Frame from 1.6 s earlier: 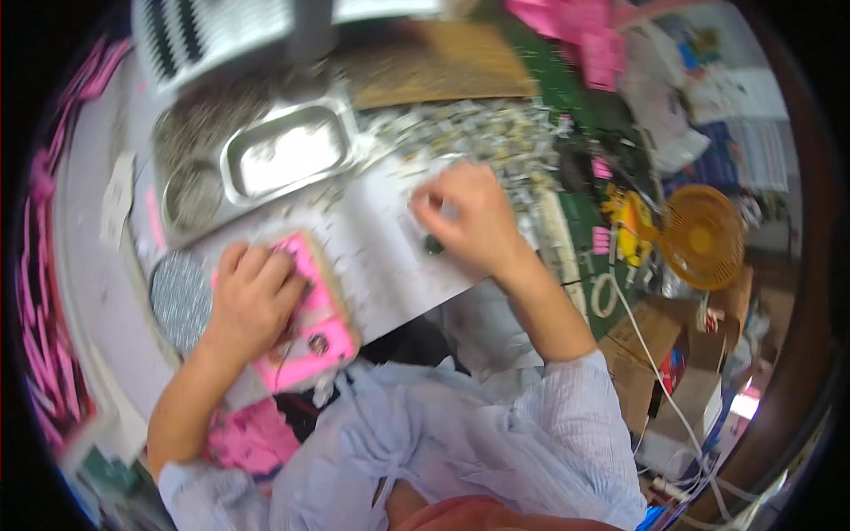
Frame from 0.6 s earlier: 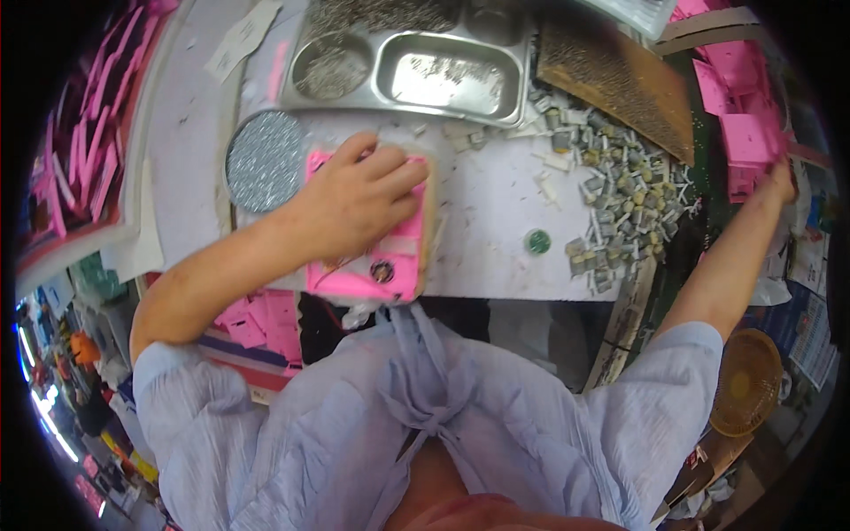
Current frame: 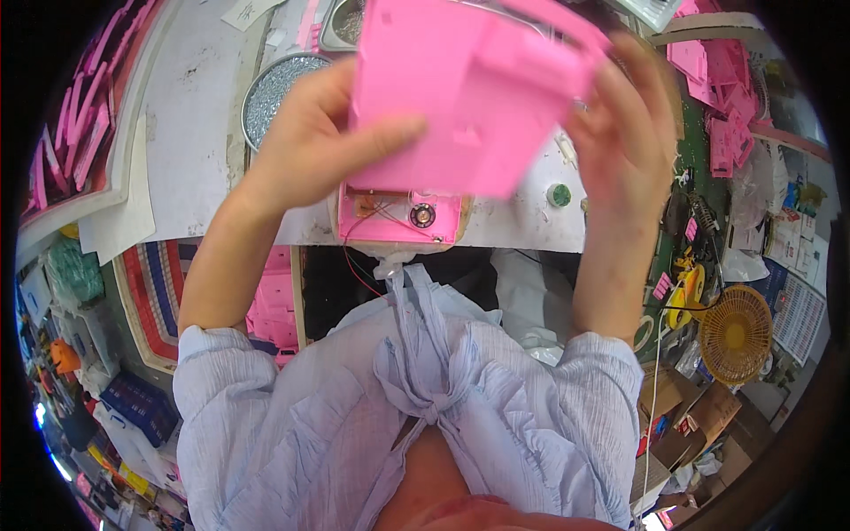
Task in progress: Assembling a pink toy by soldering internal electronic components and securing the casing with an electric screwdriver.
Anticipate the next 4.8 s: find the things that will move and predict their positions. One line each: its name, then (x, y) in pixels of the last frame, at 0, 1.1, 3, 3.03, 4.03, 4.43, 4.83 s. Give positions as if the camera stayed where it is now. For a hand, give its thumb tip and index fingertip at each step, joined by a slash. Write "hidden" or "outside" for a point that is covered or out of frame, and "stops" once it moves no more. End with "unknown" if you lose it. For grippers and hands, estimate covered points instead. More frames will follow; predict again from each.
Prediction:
pink toy body with electronics: (400, 206) (403, 172) stops
pink plastic back cover: (458, 96) (404, 167) stops
tiny metal pin with spring: hidden hidden hidden hidden (443, 180) (430, 167) (430, 139)
left hand: (402, 127)/(416, 81) (366, 187)/(347, 133) (366, 121)/(350, 119) (367, 122)/(351, 118) (429, 176)/(433, 189) (416, 163)/(422, 177) (423, 152)/(419, 149)
right hand: (594, 84)/(611, 42) (444, 209)/(448, 161) (354, 39)/(360, 33) (378, 39)/(383, 33) (441, 188)/(444, 174) (429, 177)/(432, 164) (504, 113)/(501, 124)

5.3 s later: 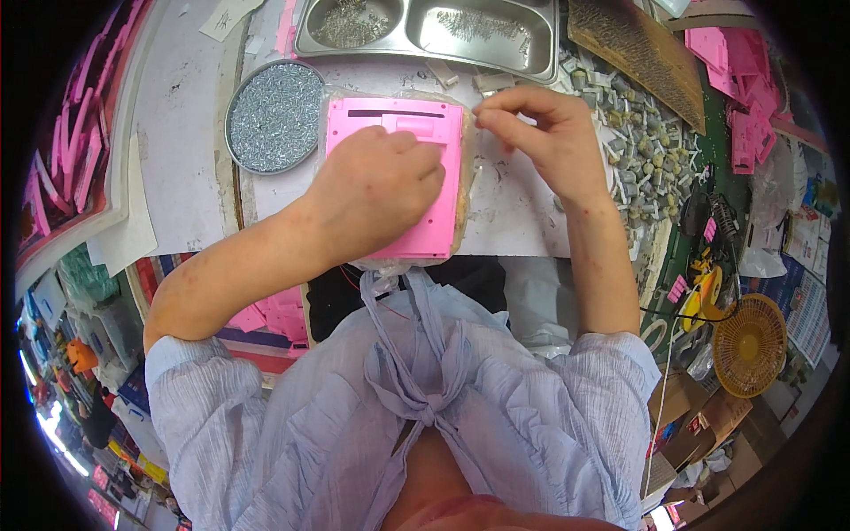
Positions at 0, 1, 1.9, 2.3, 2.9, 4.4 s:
grey electric screwdriver: hidden hidden hidden outside (234, 412) (649, 313)
left hand: (414, 191)/(428, 174) (423, 208)/(418, 214) (278, 123)/(272, 116) (270, 98)/(260, 97) (375, 237)/(371, 219) (404, 212)/(388, 197)
right hand: (483, 118)/(478, 113) (441, 215)/(449, 187) (450, 223)/(450, 212) unknown

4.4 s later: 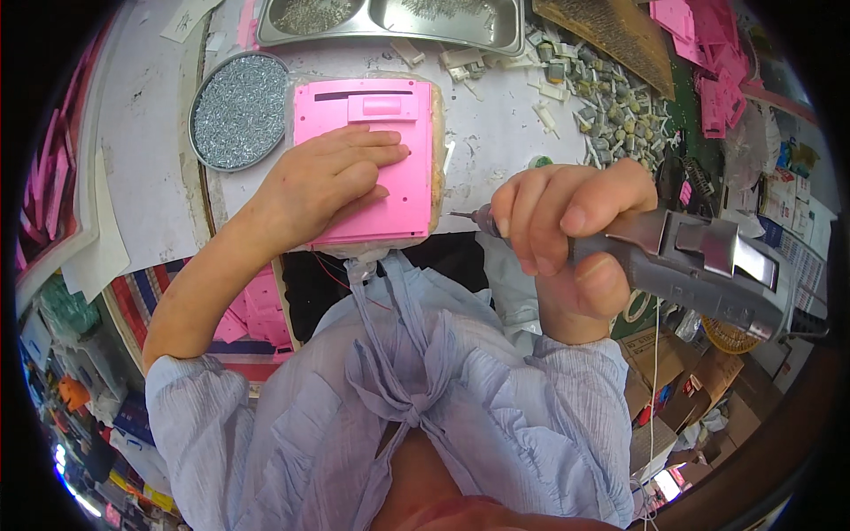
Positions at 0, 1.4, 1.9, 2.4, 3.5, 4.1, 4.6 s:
grey electric screwdriver: (651, 255) (425, 312) (437, 157) (467, 8) (205, 26) (208, 38) (91, 161)
left hand: (376, 194)/(359, 180) (391, 191)/(395, 166) (383, 198)/(383, 181) (391, 206)/(384, 184) (258, 117)/(251, 113) (270, 123)/(253, 129) (295, 145)/(289, 139)
right hand: (587, 292)/(577, 214) (405, 286)/(419, 259) (426, 191)/(456, 163) (412, 57)/(439, 38) (261, 25)/(282, 8) (245, 71)/(276, 49) (183, 125)/(227, 75)

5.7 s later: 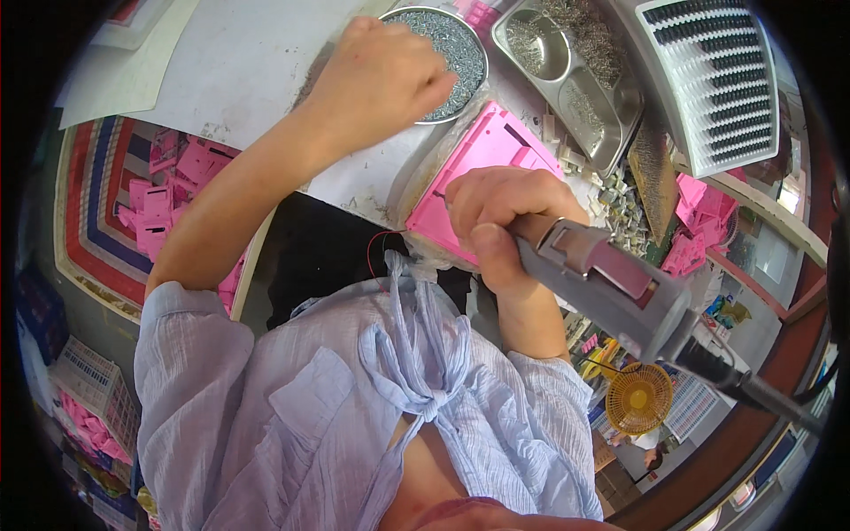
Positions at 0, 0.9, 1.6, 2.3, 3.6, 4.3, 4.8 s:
grey electric screwdriver: (584, 269) (580, 343) (681, 358) (672, 361) (711, 277) (748, 223) (748, 223)
left hand: (434, 94)/(424, 81) (421, 217)/(458, 202) (442, 204)/(481, 199) (508, 177)/(527, 149) unknown
right hand: (462, 228)/(484, 214) (494, 310)/(500, 282) (642, 332)/(635, 298) (622, 323)/(625, 295) (679, 261)/(697, 218) (596, 287)/(630, 251) (545, 205)/(545, 171)

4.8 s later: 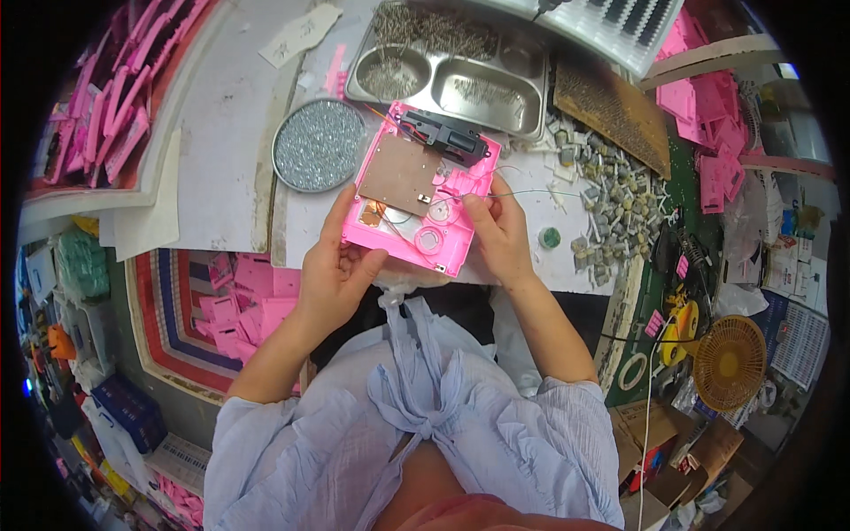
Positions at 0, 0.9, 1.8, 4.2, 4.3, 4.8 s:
pink toy body with circuit board: (421, 189) (416, 211) stops
left hand: (376, 250)/(348, 186) (415, 230)/(424, 192) (406, 314)/(419, 302) (356, 274)/(356, 261) (352, 278)/(353, 264) (485, 117)/(478, 109)
right hand: (464, 195)/(462, 165) (448, 213)/(472, 184) (426, 297)/(424, 272) (441, 254)/(443, 238) (487, 220)/(491, 204) (555, 191)/(554, 173)

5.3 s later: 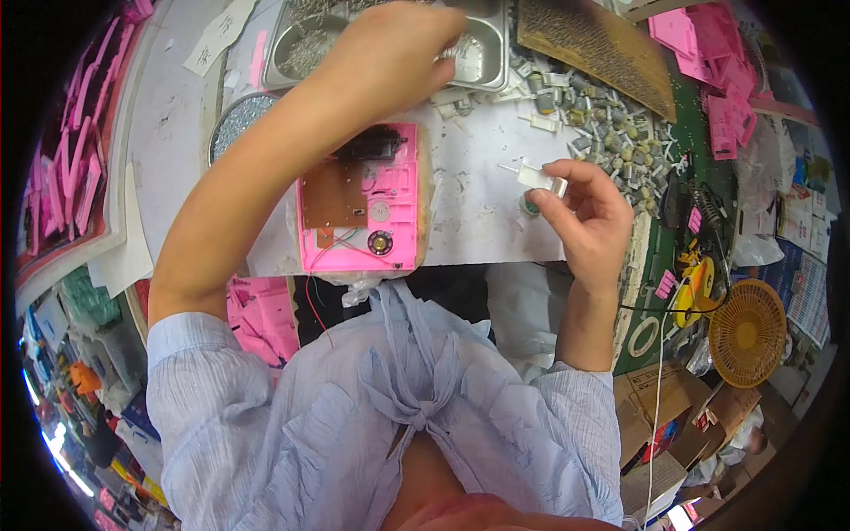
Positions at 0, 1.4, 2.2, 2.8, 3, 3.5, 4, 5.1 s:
small white plastic plunger: (537, 179) (489, 234) (394, 217) (390, 214) (383, 216) (394, 213) (393, 213) hidden
small grey plastic plunger: hidden hidden hidden hidden hidden hidden (540, 109) (505, 195)
left hand: (442, 64)/(447, 50) (406, 211)/(401, 204) (370, 188)/(358, 184) (368, 188)/(361, 188) (370, 189)/(363, 189) (358, 186)/(352, 184) (370, 185)/(364, 174) (494, 197)/(501, 180)
right hand: (532, 198)/(544, 172) (494, 250)/(496, 223) (418, 231)/(412, 212) (414, 229)/(408, 209) (404, 229)/(402, 211) (421, 243)/(411, 207) (526, 119)/(540, 105) (523, 202)/(523, 194)

